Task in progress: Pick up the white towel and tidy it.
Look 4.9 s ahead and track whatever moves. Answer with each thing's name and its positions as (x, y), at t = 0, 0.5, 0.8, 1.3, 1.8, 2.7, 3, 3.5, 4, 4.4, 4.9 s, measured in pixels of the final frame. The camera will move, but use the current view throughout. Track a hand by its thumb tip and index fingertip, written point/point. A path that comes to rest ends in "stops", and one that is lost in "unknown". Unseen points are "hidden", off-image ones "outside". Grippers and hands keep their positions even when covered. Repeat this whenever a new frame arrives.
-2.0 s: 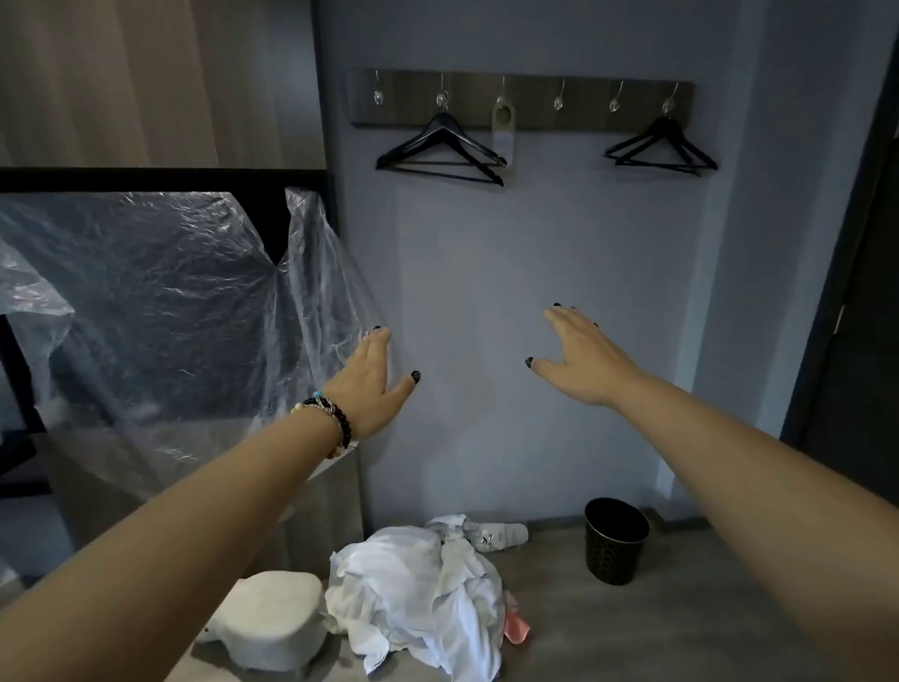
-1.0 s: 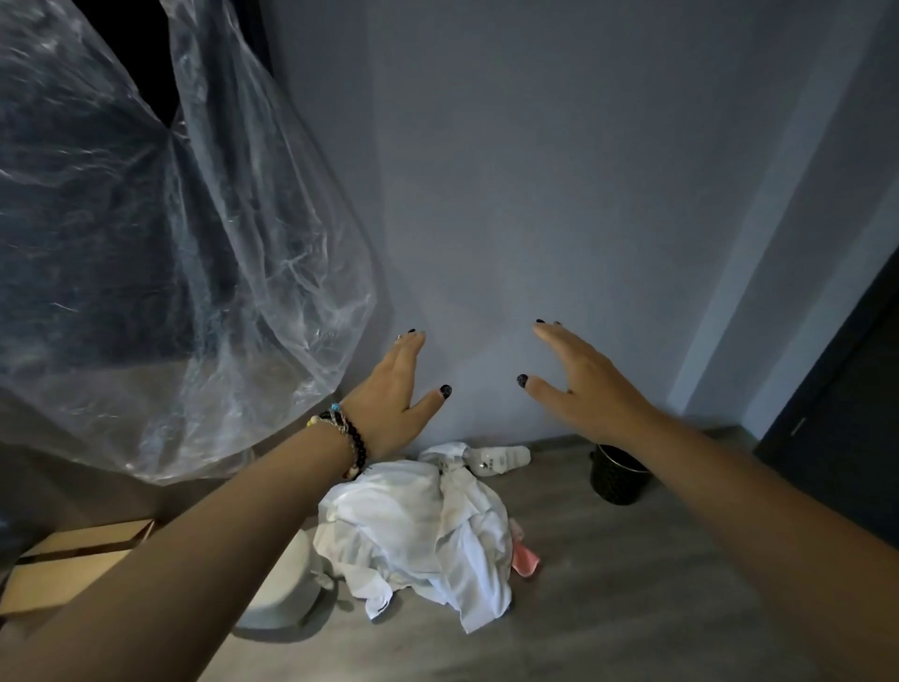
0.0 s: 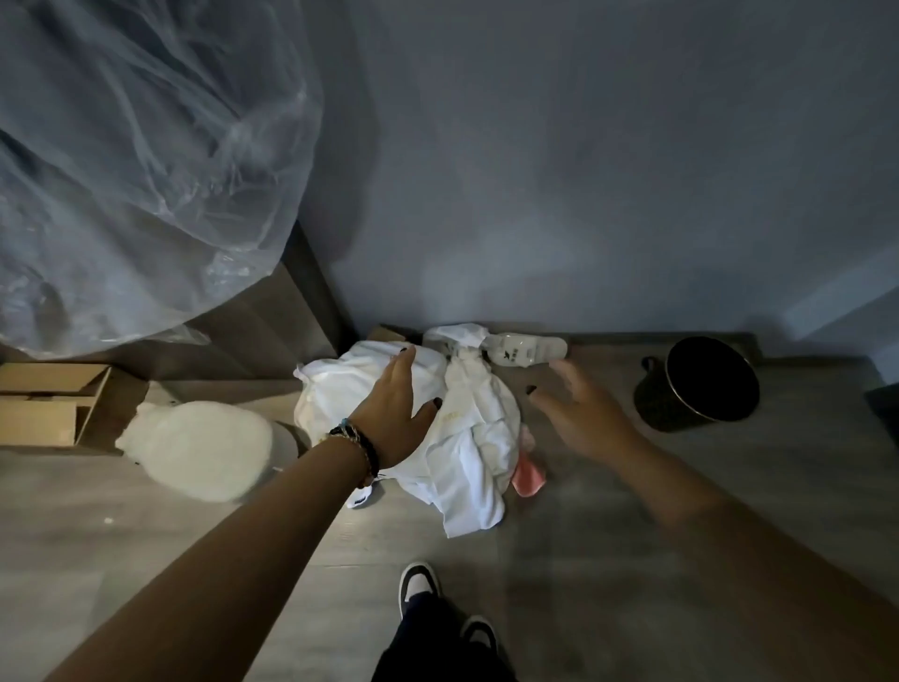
white towel with gold lettering: (478, 429) (478, 429) (473, 422) (472, 424) (492, 407) (531, 166) (570, 95) (727, 18) outside outside (895, 271)
left hand: (437, 395)/(406, 342) (434, 418)/(418, 383) (448, 421)/(435, 404) (445, 418)/(441, 415) (494, 361)/(496, 355) (571, 166)/(489, 64) outside outside outside outside outside
right hand: (530, 387)/(544, 354) (490, 401)/(498, 395) (483, 411)/(485, 411) (479, 418)/(490, 403) (482, 385)/(506, 341) outside outside outside outside outside outside

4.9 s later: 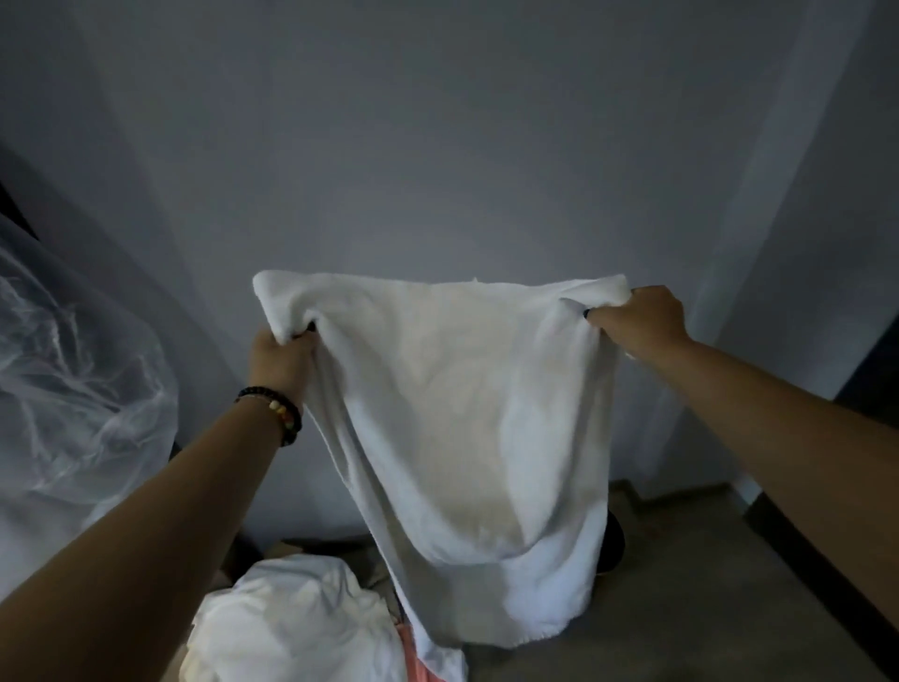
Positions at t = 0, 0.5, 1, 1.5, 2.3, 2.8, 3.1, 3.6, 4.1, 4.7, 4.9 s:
white towel with gold lettering: (464, 450) (439, 460) (451, 491) (463, 516) (435, 393) (448, 408) (455, 416) (411, 429) (369, 410) (429, 381) (446, 371)
left hand: (314, 333)/(321, 321) (328, 304)/(341, 321) (386, 335)/(391, 346) (433, 375)/(429, 376) (401, 216)/(416, 243) (397, 227)/(436, 254) (374, 246)/(411, 258) (304, 229)/(341, 247) (218, 216)/(256, 232) (241, 208)/(270, 220) (245, 199)/(281, 207)
right hand: (587, 313)/(606, 320) (523, 335)/(552, 346) (486, 375)/(485, 369) (507, 386)/(505, 349) (418, 195)/(480, 245) (403, 210)/(460, 256) (463, 183)/(470, 272) (495, 399)/(481, 406) (475, 365)/(522, 370) (541, 213)/(569, 177) (559, 190)/(590, 148)

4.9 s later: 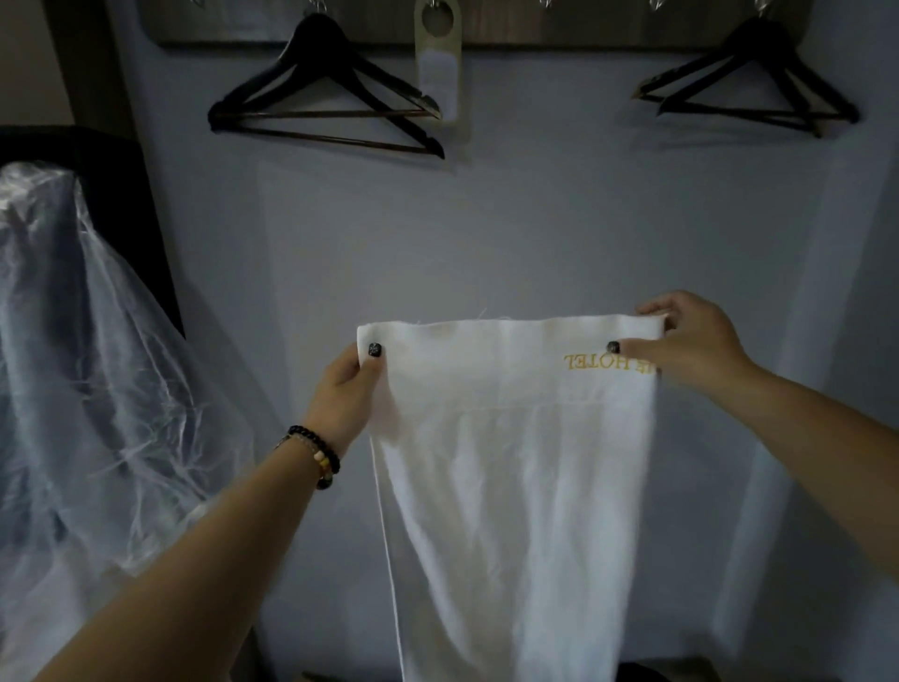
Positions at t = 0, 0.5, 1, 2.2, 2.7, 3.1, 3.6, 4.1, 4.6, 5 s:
white towel with gold lettering: (513, 492) (492, 550) (552, 643) (559, 633) (544, 610) (519, 600) (511, 605) (511, 666) (463, 650) (425, 577)
left hand: (376, 346)/(399, 352) (413, 374)/(392, 341) (542, 492)/(543, 485) (520, 573)/(523, 554) (492, 577)/(460, 585) (447, 490)/(417, 505) (476, 482)/(468, 440) (540, 477)/(530, 498) (453, 464)/(421, 470) (390, 393)/(380, 413)
right hand: (609, 348)/(633, 319) (532, 387)/(555, 369) (546, 478)/(592, 446) (572, 469)/(563, 462) (599, 454)/(595, 446) (615, 448)/(611, 439) (546, 449)/(567, 421) (553, 549)/(566, 514) (528, 566)/(534, 575) (456, 560)/(468, 561)

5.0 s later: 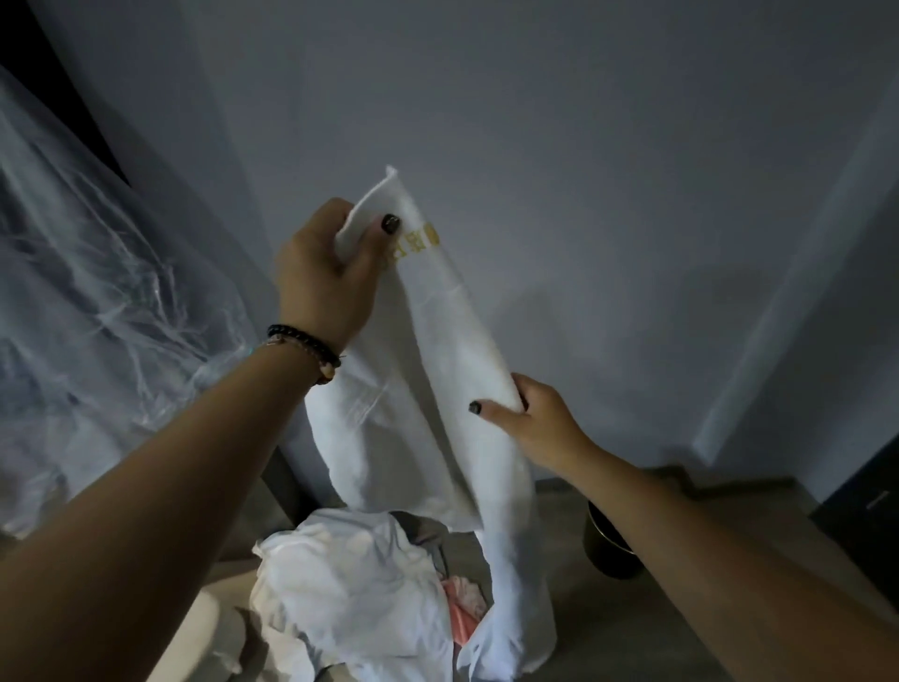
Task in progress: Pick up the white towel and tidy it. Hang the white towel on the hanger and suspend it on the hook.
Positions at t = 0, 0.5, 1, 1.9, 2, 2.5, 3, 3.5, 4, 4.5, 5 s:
white towel with gold lettering: (442, 422) (362, 442) (343, 316) (394, 182) (393, 174) (334, 197) (336, 220) (347, 205) (331, 159) (269, 115) (249, 120)
left hand: (383, 216)/(373, 244) (358, 241)/(347, 258) (301, 283)/(285, 289) (318, 74)/(313, 91) (327, 61)/(320, 82) (265, 88)/(314, 99) (291, 125)/(317, 143) (293, 109)/(315, 126) (282, 85)/(289, 95) outside/(230, 31) outside/(202, 27)
right hand: (474, 403)/(485, 404) (393, 288)/(390, 286) (359, 119)/(363, 135) (415, 55)/(404, 30) (359, 48)/(354, 27) (302, 96)/(306, 101) (310, 121)/(318, 126) (309, 113)/(308, 104) (285, 18)/(292, 30) outside outside

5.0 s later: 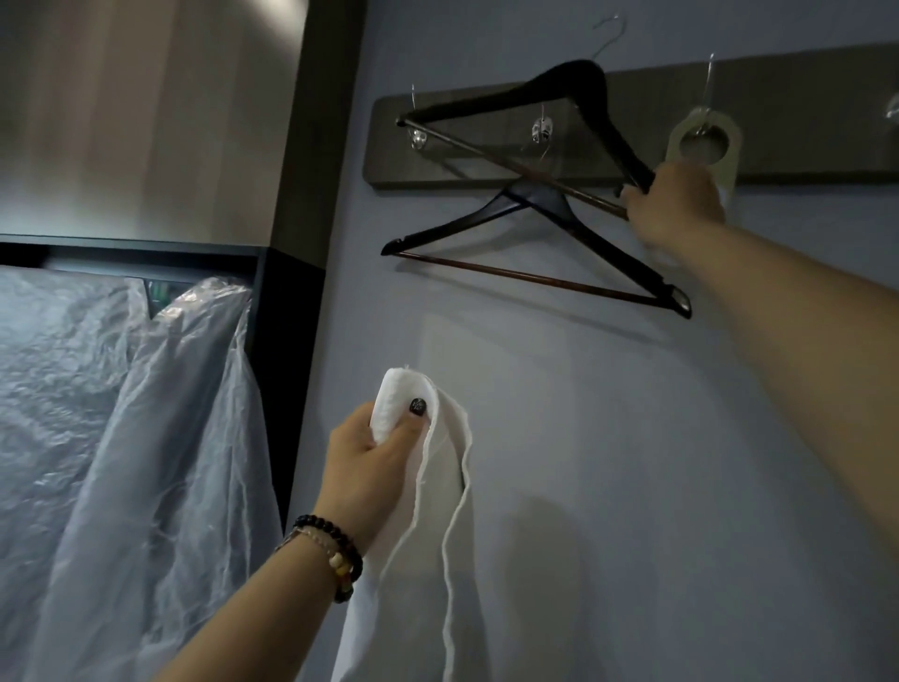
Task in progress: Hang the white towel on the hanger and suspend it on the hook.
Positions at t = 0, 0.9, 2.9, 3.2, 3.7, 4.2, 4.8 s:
white towel with gold lettering: (419, 541) outside hidden hidden hidden hidden hidden
black wooden hanger: (555, 124) (614, 671) outside hidden outside outside outside
left hand: (417, 406)/(418, 432) (571, 658)/(570, 662) outside unknown
right hand: (630, 186)/(647, 196) outside outside outside outside unknown

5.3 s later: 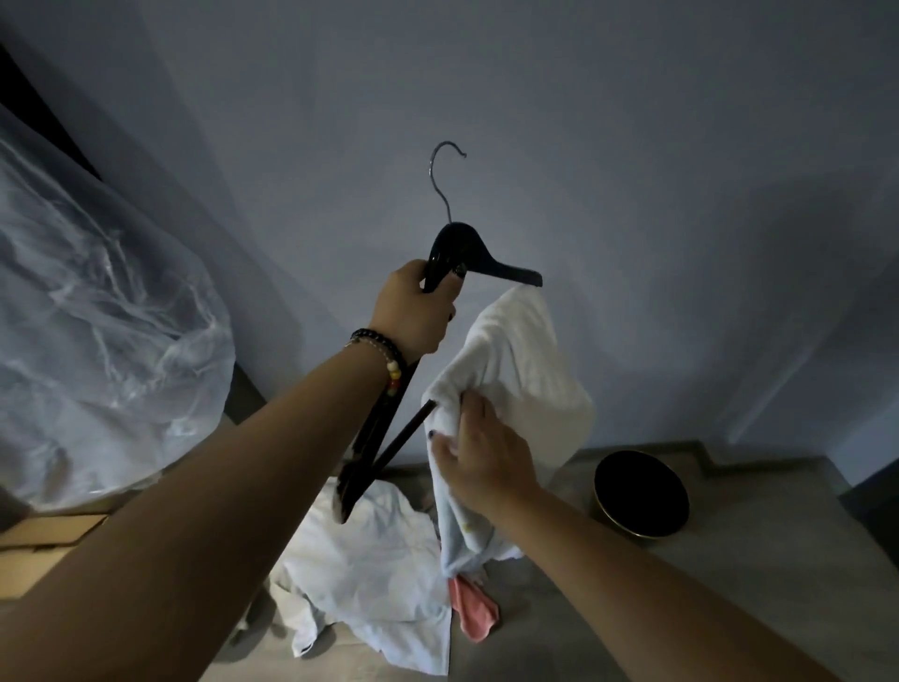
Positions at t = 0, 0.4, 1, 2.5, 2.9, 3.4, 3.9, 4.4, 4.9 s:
white towel with gold lettering: (506, 408) (454, 430) (426, 426) (541, 402) (556, 414) (463, 384) (469, 409) (488, 395) (444, 375)
black wooden hanger: (438, 309) (417, 309) (439, 246) (404, 256) (411, 252) (458, 210) (414, 201) (512, 148) (487, 133)
left hand: (453, 270)/(450, 286) (414, 272)/(417, 290) (432, 224)/(430, 242) (376, 229)/(379, 253) (388, 217)/(377, 245) (436, 200)/(406, 222) (304, 331)/(284, 339) (343, 259)/(344, 301) (315, 319)/(331, 355)
right hand: (435, 429)/(461, 395) (452, 469)/(439, 458) (516, 326)/(525, 317) (662, 271)/(681, 293) (698, 379)/(717, 413) (472, 211)/(494, 204) (432, 162)/(472, 186) (545, 100)/(587, 144) (527, 85)/(569, 123)

